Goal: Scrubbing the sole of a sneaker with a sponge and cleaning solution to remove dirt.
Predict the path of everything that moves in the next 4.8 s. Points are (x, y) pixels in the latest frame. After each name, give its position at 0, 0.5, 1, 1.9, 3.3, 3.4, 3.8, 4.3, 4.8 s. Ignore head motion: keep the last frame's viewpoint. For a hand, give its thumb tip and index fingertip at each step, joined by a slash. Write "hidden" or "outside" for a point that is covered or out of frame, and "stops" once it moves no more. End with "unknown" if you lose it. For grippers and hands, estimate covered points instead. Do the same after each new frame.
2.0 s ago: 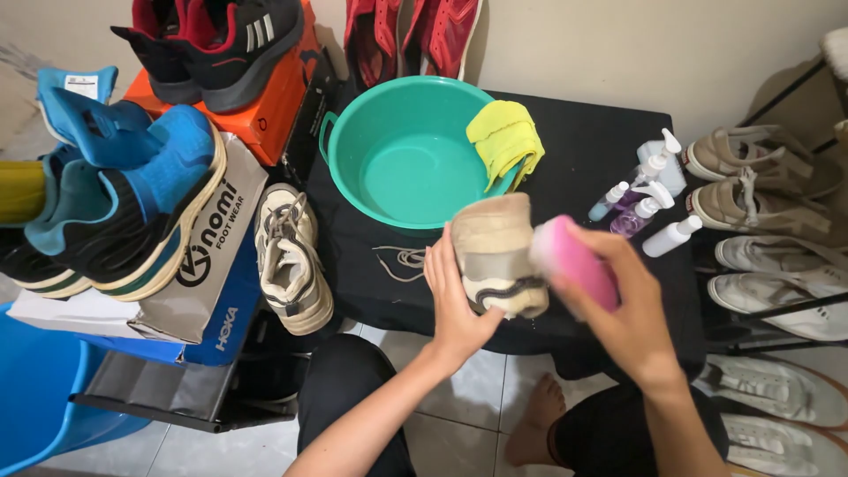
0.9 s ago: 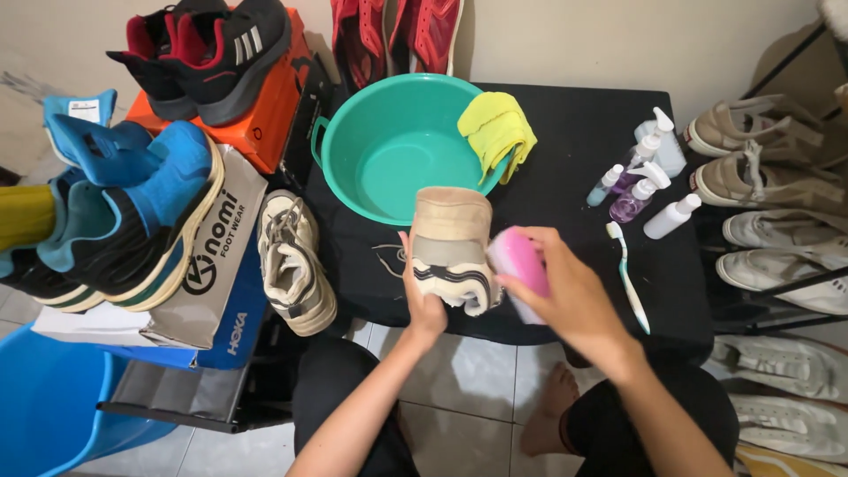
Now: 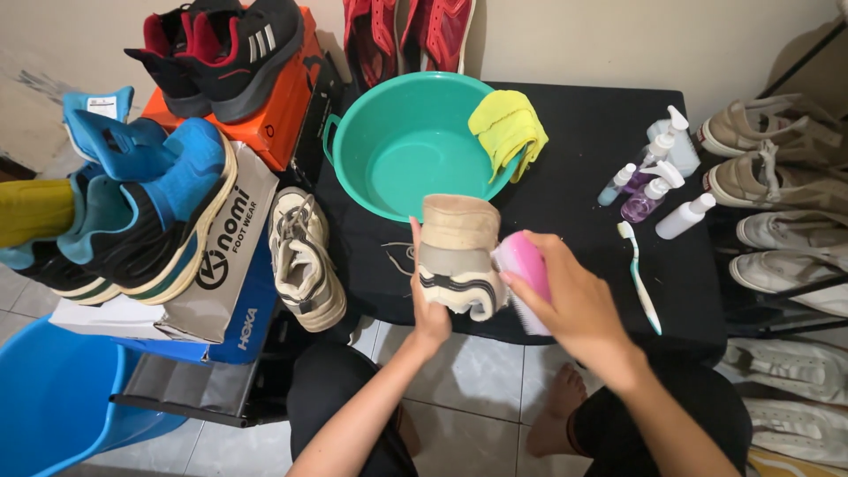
beige chunky sneaker without laces: (461, 254) (438, 250) (437, 251) (445, 252) (447, 269) (451, 269) (482, 250) (542, 257) (508, 251)
pink scrub brush: (523, 280) (586, 240) (585, 249) (570, 266) (584, 266) (584, 267) (589, 254) (621, 244) (576, 250)
left hand: (443, 274)/(409, 216) (422, 256)/(423, 224) (401, 270)/(403, 245) (402, 294)/(404, 269) (443, 249)/(442, 219) (444, 249)/(444, 219) (457, 250)/(455, 214) (529, 304)/(500, 225) (514, 285)/(462, 223)
right hand: (502, 276)/(525, 237) (598, 206)/(593, 199) (591, 216)/(581, 217) (564, 243)/(555, 233) (579, 244)/(569, 230) (580, 245)/(570, 232) (614, 235)/(591, 203) (662, 214)/(631, 194) (567, 254)/(596, 209)

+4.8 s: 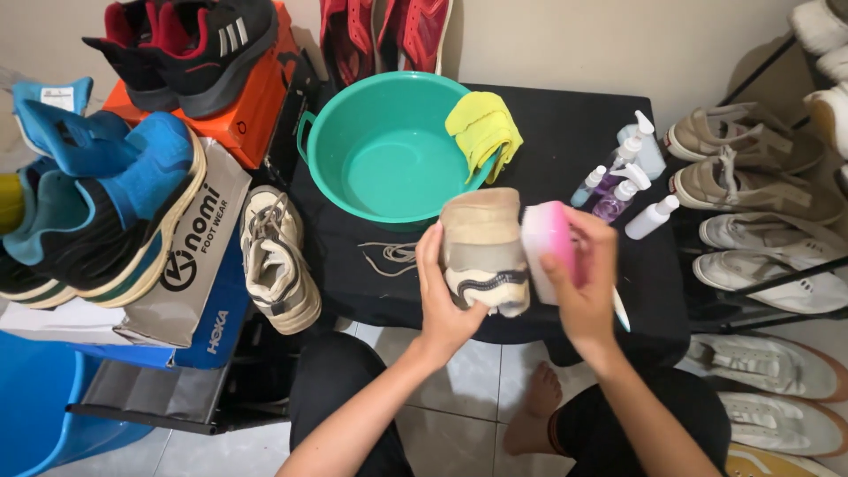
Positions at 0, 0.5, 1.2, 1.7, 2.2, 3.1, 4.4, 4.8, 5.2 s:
beige chunky sneaker without laces: (484, 252) (474, 247) (451, 238) (459, 242) (434, 239) (437, 244) (505, 252) (511, 259) (498, 265)
pink scrub brush: (550, 250) (527, 254) (528, 254) (529, 266) (501, 265) (522, 243) (594, 275) (572, 299) (597, 309)
left hand: (490, 286)/(438, 223) (479, 285)/(427, 224) (450, 273)/(403, 214) (454, 278)/(412, 215) (417, 260)/(398, 213) (417, 245)/(414, 206) (455, 270)/(485, 215) (433, 278)/(420, 238) (501, 300)/(448, 213)
right hand: (541, 254)/(568, 210) (526, 234)/(529, 211) (519, 253)/(525, 221) (521, 257)/(524, 220) (485, 282)/(499, 236) (509, 256)/(533, 217) (633, 289)/(572, 233) (599, 345)/(549, 267) (631, 356)/(562, 282)

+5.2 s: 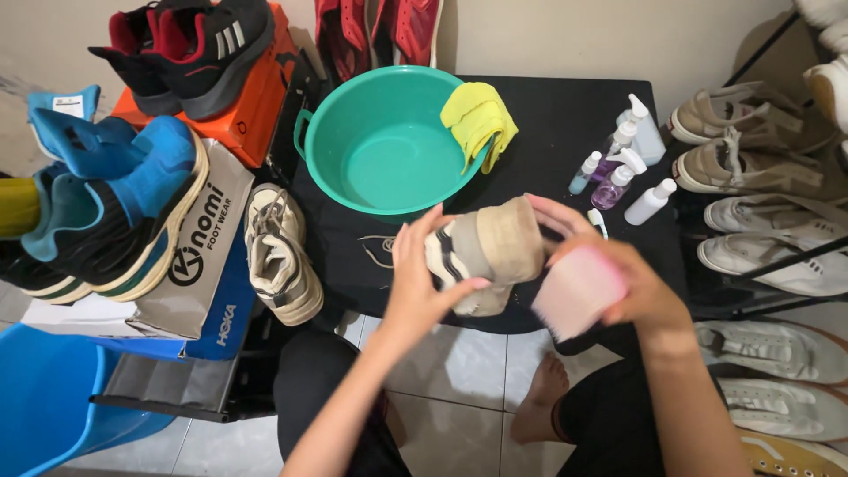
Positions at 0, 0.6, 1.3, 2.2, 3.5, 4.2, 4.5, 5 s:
beige chunky sneaker without laces: (485, 252) (475, 241) (485, 258) (456, 267) (466, 278) (452, 254) (449, 252) (440, 248)
pink scrub brush: (579, 291) (565, 276) (589, 259) (515, 274) (506, 286) (521, 243) (516, 242) (498, 266)
left hand: (491, 287)/(438, 203) (483, 310)/(421, 210) (500, 313)/(439, 214) (479, 322)/(433, 231) (495, 333)/(458, 241) (475, 307)/(417, 212) (469, 305)/(411, 212) (465, 308)/(407, 207)
right hand: (611, 336)/(546, 266) (588, 304)/(542, 239) (601, 232)/(560, 224) (503, 304)/(514, 245) (490, 313)/(486, 267) (511, 262)/(510, 221) (499, 260)/(502, 218) (478, 294)/(476, 243)

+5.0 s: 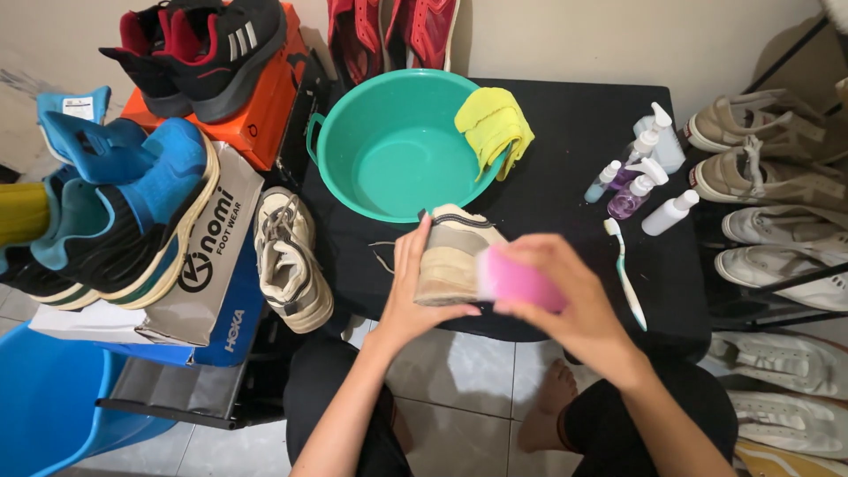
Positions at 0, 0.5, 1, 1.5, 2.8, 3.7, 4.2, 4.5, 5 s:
pink scrub brush: (519, 280) (537, 265) (548, 251) (515, 274) (546, 266) (522, 286) (532, 280) (529, 278) (546, 271)
left hand: (482, 320)/(424, 216) (466, 330)/(416, 214) (460, 335)/(418, 214) (454, 326)/(414, 213) (449, 320)/(407, 209) (462, 324)/(413, 208) (460, 312)/(409, 204) (458, 307)/(403, 202) (451, 301)/(398, 201)
right hand: (497, 308)/(497, 256) (515, 291)/(524, 235) (537, 277)/(532, 235) (495, 302)/(496, 256) (536, 286)/(538, 250) (507, 318)/(510, 267) (518, 306)/(520, 265) (513, 306)/(516, 260) (538, 295)/(539, 258)

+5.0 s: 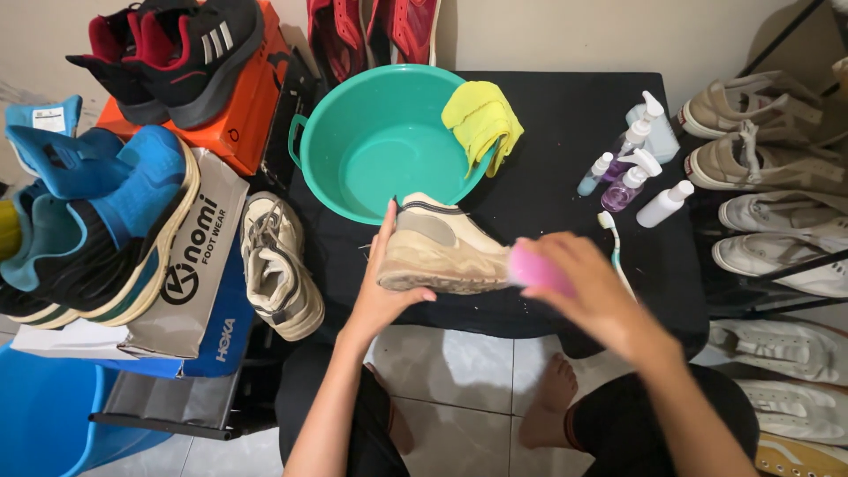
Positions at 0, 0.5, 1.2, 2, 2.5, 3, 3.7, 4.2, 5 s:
pink scrub brush: (538, 269) (589, 243) (565, 272) (519, 273) (518, 274) (537, 271) (592, 249) (544, 280) (559, 262)
left hand: (441, 304)/(384, 203) (445, 304)/(388, 202) (446, 307)/(389, 204) (446, 313)/(393, 205) (446, 312)/(391, 204) (448, 313)/(397, 207) (438, 326)/(385, 207) (431, 323)/(399, 208) (437, 301)/(406, 213)
right hand: (530, 295)/(531, 256) (617, 206)/(566, 208) (591, 239)/(534, 241) (507, 302)/(505, 251) (515, 301)/(506, 259) (527, 296)/(524, 254) (600, 228)/(580, 211) (534, 310)/(528, 262) (550, 285)/(549, 245)

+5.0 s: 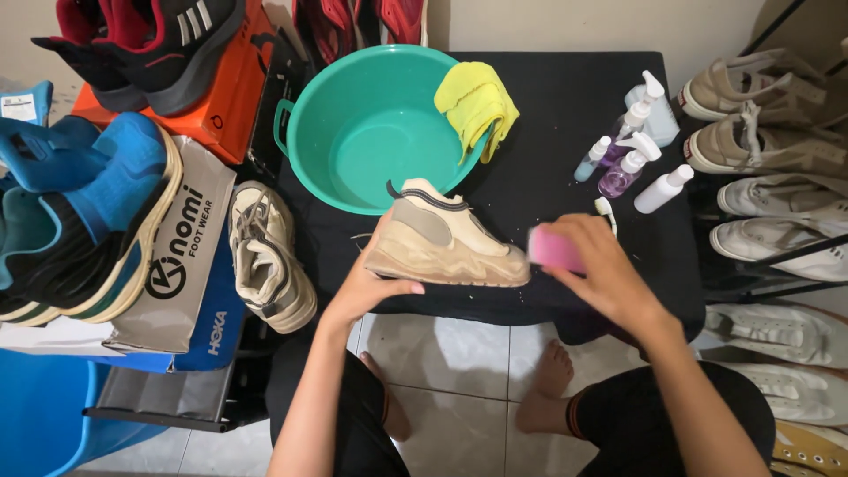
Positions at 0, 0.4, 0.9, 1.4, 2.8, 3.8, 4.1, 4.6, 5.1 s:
beige chunky sneaker without laces: (443, 240) (441, 238) (450, 227) (432, 248) (392, 254) (394, 258) (397, 260) (429, 310) (403, 311)
pink scrub brush: (556, 250) (564, 252) (556, 263) (535, 270) (513, 295) (532, 343) (564, 284) (549, 330) (494, 385)
left hand: (431, 292)/(399, 202) (434, 285)/(400, 200) (449, 262)/(380, 204) (437, 252)/(362, 241) (325, 240)/(326, 231) (302, 232)/(332, 212) (303, 237)/(335, 217) (354, 238)/(402, 213) (422, 265)/(486, 243)
right hand: (546, 274)/(546, 233) (556, 277)/(557, 234) (544, 282)/(550, 229) (525, 302)/(523, 250) (509, 309)/(505, 291) (539, 364)/(545, 352) (546, 309)/(563, 271) (547, 361)/(571, 314) (468, 380)/(476, 330)

